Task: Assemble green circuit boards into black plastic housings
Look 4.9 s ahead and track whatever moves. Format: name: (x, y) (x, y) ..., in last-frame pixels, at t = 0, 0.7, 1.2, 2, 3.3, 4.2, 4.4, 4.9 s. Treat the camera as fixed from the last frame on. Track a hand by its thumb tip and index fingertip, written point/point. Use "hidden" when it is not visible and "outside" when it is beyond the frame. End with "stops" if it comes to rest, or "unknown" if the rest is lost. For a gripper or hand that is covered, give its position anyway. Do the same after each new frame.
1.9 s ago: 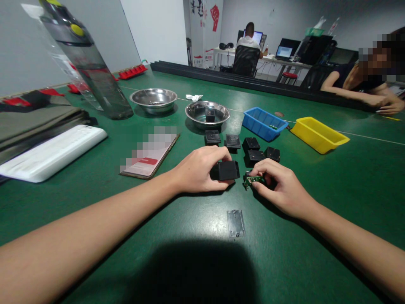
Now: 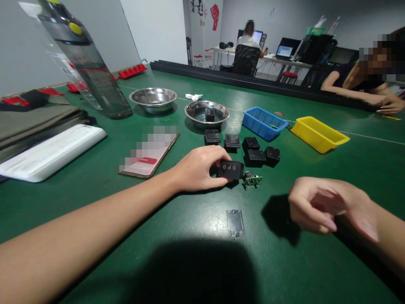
small green circuit board: (252, 180) (252, 180) (251, 179) (254, 176) (253, 176) (248, 188) stops
flat black plastic cover plate: (235, 223) (235, 223) (235, 223) (235, 223) (235, 223) (235, 223) (237, 225) (255, 197)
left hand: (227, 178)/(229, 167) (225, 178)/(227, 165) (222, 179)/(231, 163) (223, 178)/(232, 162) (225, 179)/(236, 163) stops
right hand: (378, 241)/(333, 223) (261, 181)/(271, 181) (254, 185)/(255, 180) (257, 178)/(262, 175) (258, 179)/(260, 176) (256, 207)/(250, 202) (238, 244)/(231, 220) (270, 214)/(252, 212)

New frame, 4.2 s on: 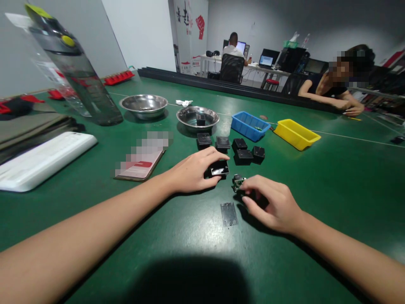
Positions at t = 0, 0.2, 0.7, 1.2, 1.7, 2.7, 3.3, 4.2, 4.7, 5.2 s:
black plastic housing marked SPD: (219, 168) (219, 170) (219, 169) (218, 171) (222, 179) (224, 178) stops
small green circuit board: (239, 183) (239, 183) (239, 183) (239, 183) (240, 183) (248, 170) (250, 173) (247, 184) (247, 186) (247, 182)
flat black plastic cover plate: (228, 214) (230, 216) (245, 191) (255, 174) (251, 172) hidden hidden hidden hidden hidden
left hand: (216, 176)/(229, 162) (217, 177)/(228, 163) (217, 178)/(227, 163) (222, 183)/(229, 165) (225, 199)/(231, 166) (225, 189)/(225, 175) (226, 191)/(224, 175) (225, 187)/(225, 174) stops
right hand: (245, 198)/(240, 194) (232, 231)/(224, 212) (257, 202)/(242, 200) (262, 167)/(261, 166) (250, 192)/(243, 190) (253, 173)/(256, 174) (256, 173)/(257, 176) (256, 180)/(248, 181) (248, 197)/(247, 183) (253, 188)/(246, 179)

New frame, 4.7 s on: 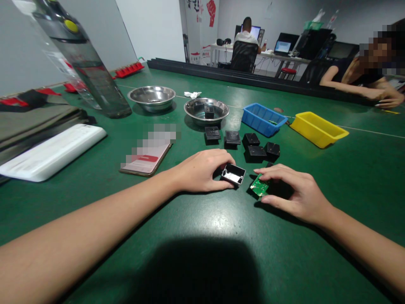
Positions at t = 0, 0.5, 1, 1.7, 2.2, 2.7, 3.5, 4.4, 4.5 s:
black plastic housing marked SPD: (234, 175) (234, 174) (234, 172) (234, 171) (233, 166) (234, 165) (230, 162) stops
small green circuit board: (259, 187) (259, 182) (258, 177) stops
left hand: (234, 186)/(234, 171) (232, 184)/(235, 170) (231, 180)/(233, 168) (230, 179)/(232, 167) (229, 173)/(234, 160) (228, 173)/(233, 159) (229, 170)/(229, 157) (227, 171)/(228, 160) (227, 171)/(228, 160)
right hand: (260, 199)/(260, 183) (266, 189)/(257, 179) (267, 185)/(259, 180) (265, 186)/(264, 181) (264, 186)/(259, 171) (264, 186)/(259, 172) (264, 186)/(260, 175) stops

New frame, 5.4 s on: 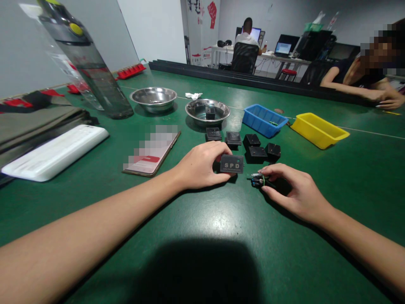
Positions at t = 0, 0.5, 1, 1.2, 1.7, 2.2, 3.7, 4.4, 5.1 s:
black plastic housing marked SPD: (232, 164) (232, 164) (231, 162) (233, 161) (232, 162) (233, 164) (232, 167) (233, 167) (232, 176)
left hand: (228, 172)/(230, 161) (229, 172)/(230, 161) (229, 171)/(230, 159) (229, 172)/(230, 158) (231, 170)/(231, 157) (231, 173)/(232, 158) (231, 177)/(229, 166) (231, 176)/(229, 167) (238, 180)/(243, 160)

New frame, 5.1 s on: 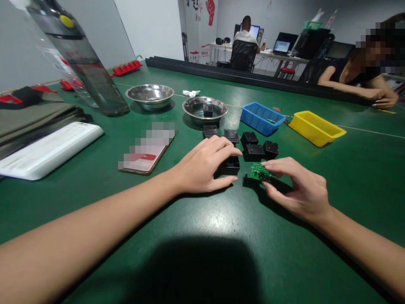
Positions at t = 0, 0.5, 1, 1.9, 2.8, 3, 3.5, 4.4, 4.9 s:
small green circuit board: (260, 172) (249, 175) (250, 175) (251, 176) (252, 175) (252, 174) (251, 178) (251, 177) (253, 174)
left hand: (236, 178)/(240, 158) (243, 181)/(246, 169) (244, 182)/(248, 169) (243, 184)/(246, 169) (243, 183)/(250, 168) (243, 181)/(248, 172) (246, 170)/(240, 180) (256, 172)/(239, 184) (242, 178)/(243, 166)
right hand: (266, 182)/(264, 171) (258, 187)/(255, 171) (259, 186)/(255, 170) (259, 187)/(258, 174) (258, 186)/(259, 172) (257, 186)/(258, 172) (259, 181)/(259, 185) (256, 190)/(255, 168) (259, 186)/(256, 170)

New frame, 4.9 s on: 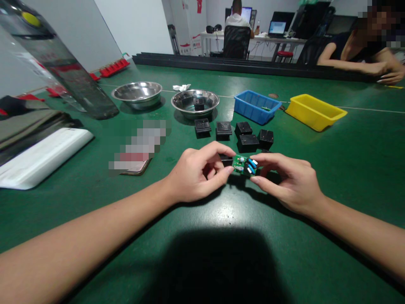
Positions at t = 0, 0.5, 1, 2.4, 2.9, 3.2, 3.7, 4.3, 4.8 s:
left hand: (232, 170)/(234, 158) (234, 178)/(239, 160) stops

